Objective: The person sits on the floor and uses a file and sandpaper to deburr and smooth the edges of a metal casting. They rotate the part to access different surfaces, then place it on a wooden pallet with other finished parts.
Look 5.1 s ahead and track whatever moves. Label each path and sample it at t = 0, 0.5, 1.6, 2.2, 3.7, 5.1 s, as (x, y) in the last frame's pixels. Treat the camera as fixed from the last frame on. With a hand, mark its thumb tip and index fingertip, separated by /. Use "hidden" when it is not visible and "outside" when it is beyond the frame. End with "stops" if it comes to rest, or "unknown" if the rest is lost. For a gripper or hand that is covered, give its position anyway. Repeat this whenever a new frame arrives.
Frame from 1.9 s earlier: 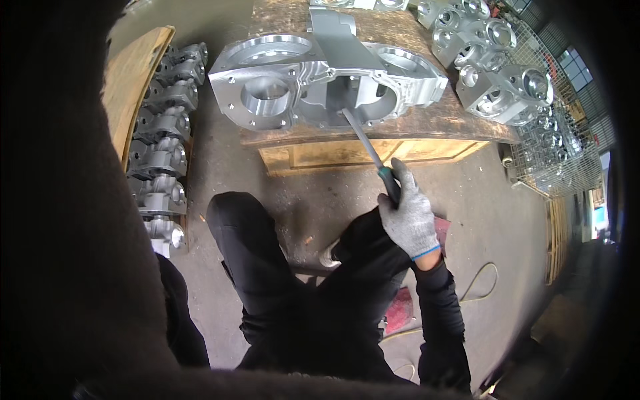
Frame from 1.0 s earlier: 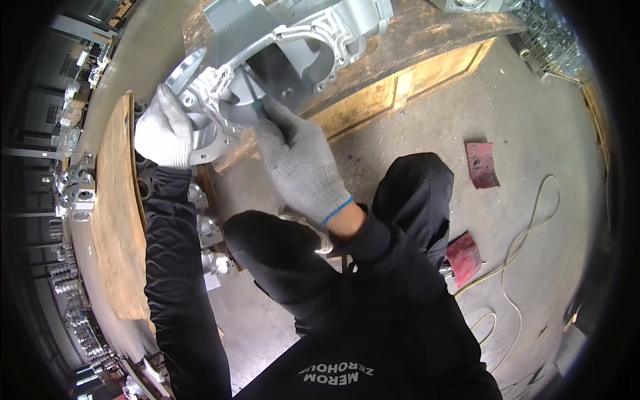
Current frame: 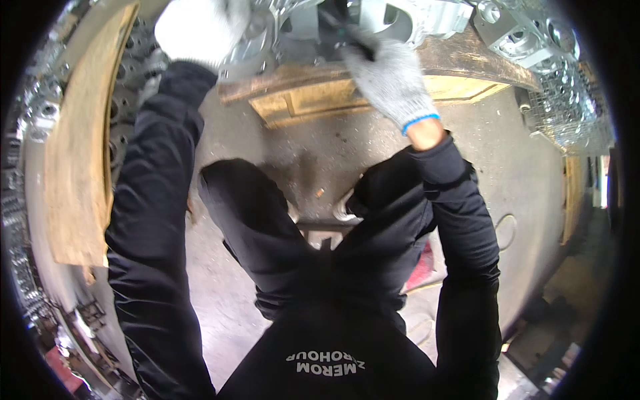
metal file with green and black handle: (345, 30) (373, 14) (447, 87) (434, 64) (385, 23) (390, 29)
left hand: outside outside/(239, 0) outside outside outside/(281, 3) outside/(276, 13)
right hand: (348, 46)/(351, 29) (391, 51)/(373, 37) (455, 115)/(460, 97) (462, 116)/(464, 97) (375, 48)/(368, 41) (381, 68)/(393, 35)

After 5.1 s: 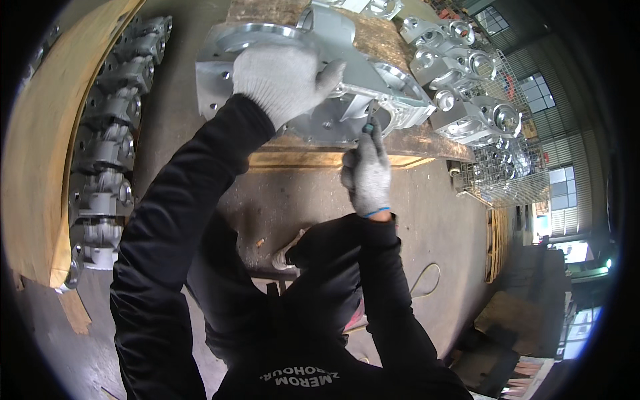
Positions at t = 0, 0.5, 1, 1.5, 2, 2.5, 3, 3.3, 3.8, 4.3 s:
metal file with green and black handle: (370, 122) (356, 140) (362, 127) (363, 146) (366, 137) (362, 137) (357, 157) (366, 143) (371, 148) (375, 142)
left hand: (341, 67)/(291, 85) (346, 66)/(297, 81) (345, 68)/(298, 80) (342, 67)/(298, 78) (341, 68)/(299, 76) (324, 69)/(281, 76) (359, 144)/(354, 111) (371, 176)/(366, 149) (383, 168)/(358, 168) (391, 171)/(368, 172)
right hand: (355, 153)/(370, 126) (349, 167)/(358, 144) (352, 155)/(356, 136) (357, 153)/(359, 138) (358, 157)/(361, 142) (355, 160)/(360, 140) (359, 178)/(348, 173) (365, 172)/(365, 182) (371, 169)/(370, 174) (389, 171)/(369, 157)

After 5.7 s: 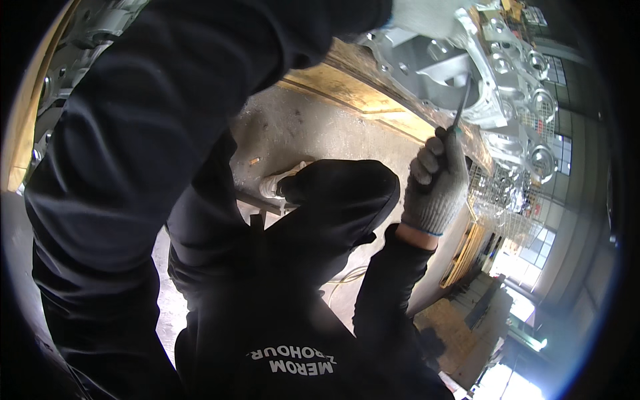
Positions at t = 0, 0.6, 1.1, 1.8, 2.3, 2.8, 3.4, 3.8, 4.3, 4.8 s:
metal file with green and black handle: (457, 118) (464, 100) (469, 114) (472, 105) (417, 129) (351, 81) (383, 63) (406, 26) (387, 59) (384, 73)
left hand: (453, 7)/outside (460, 15)/outside (452, 14)/outside (433, 21)/outside (443, 31)/outside (408, 3)/outside outside outside (408, 2)/outside (404, 1)/outside
right hand: (461, 120)/(445, 120) (458, 108)/(446, 112) (465, 128)/(453, 130) (463, 135)/(461, 114) (392, 160)/(403, 141) (352, 121)/(330, 83) (390, 73)/(373, 42) (401, 59)/(371, 38) (394, 91)/(374, 68) (384, 100)/(381, 72)

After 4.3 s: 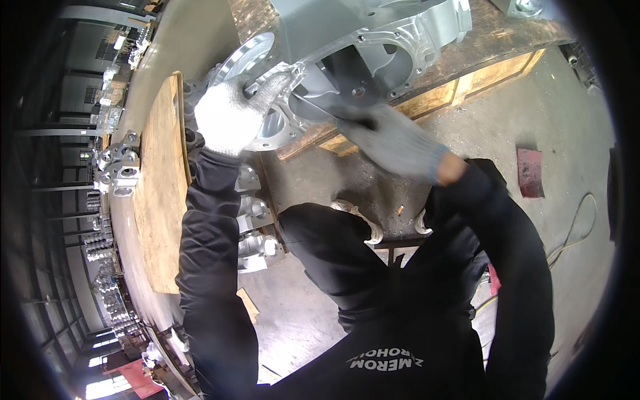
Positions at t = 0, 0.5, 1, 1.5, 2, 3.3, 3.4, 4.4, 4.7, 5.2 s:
metal file with green and black handle: (328, 114) (339, 120) (326, 106) (328, 110) (341, 112) (308, 123) (307, 134) (324, 89) (323, 87) (349, 93)
left hand: (283, 83)/(251, 90) (284, 83)/(253, 81) (276, 78)/(253, 73) (281, 89)/(255, 84) (284, 84)/(252, 95) (252, 83)/(244, 86) stops
right hand: (346, 129)/(339, 120) (355, 137)/(343, 118) (361, 130)/(358, 124) (368, 140)/(352, 116) (361, 127)/(348, 114) (323, 144)/(304, 139) (319, 148)/(302, 145) (337, 110)/(325, 103) (335, 107)/(331, 104) (361, 113)/(366, 126)

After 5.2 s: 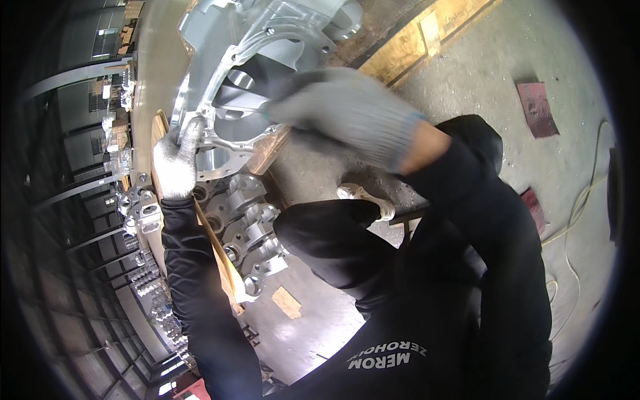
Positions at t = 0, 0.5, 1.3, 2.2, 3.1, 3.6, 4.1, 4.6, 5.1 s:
metal file with green and black handle: (256, 111) (244, 116) (248, 134) (253, 125) (254, 123) (263, 130) (270, 123) (274, 141) (277, 133)
left hand: (197, 123)/(198, 124) (196, 125)/(181, 119) (236, 137)/(273, 130) (259, 131)/(299, 141) (272, 135)/(308, 138) (283, 138)/(313, 140) (273, 122)/(313, 124) (276, 127)/(319, 139) (278, 136)/(329, 145)
right hand: (276, 124)/(285, 135) (256, 133)/(250, 125) (260, 156)/(263, 137) (273, 150)/(274, 137) (278, 148)/(282, 137) (290, 154)/(292, 144) (283, 135)/(283, 122) (290, 149)/(295, 142) (306, 156)/(304, 146)

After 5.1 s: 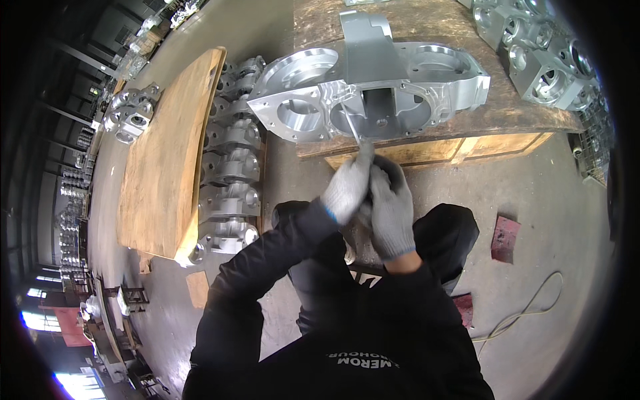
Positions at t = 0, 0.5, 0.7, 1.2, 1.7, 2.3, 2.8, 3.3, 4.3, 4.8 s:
metal file with green and black handle: (359, 142) (350, 131) (358, 138) (393, 142) (399, 123) (380, 117) (393, 127) (388, 110) (367, 128) (356, 118)
left hand: (366, 144)/(380, 175) (319, 79)/(305, 72) (307, 70)/(293, 90) (303, 68)/(296, 70) (301, 68)/(296, 70) (301, 68)/(295, 66) (300, 66)/(288, 79) (289, 57)/(281, 77) stops
right hand: (372, 170)/(367, 163) (364, 164)/(361, 144) (366, 159)/(363, 142) (420, 174)/(416, 152) (425, 144)/(425, 132) (399, 129)/(400, 118) (403, 135)/(404, 126) (396, 123)/(405, 120) (371, 146)/(375, 149) (355, 131)/(355, 140)

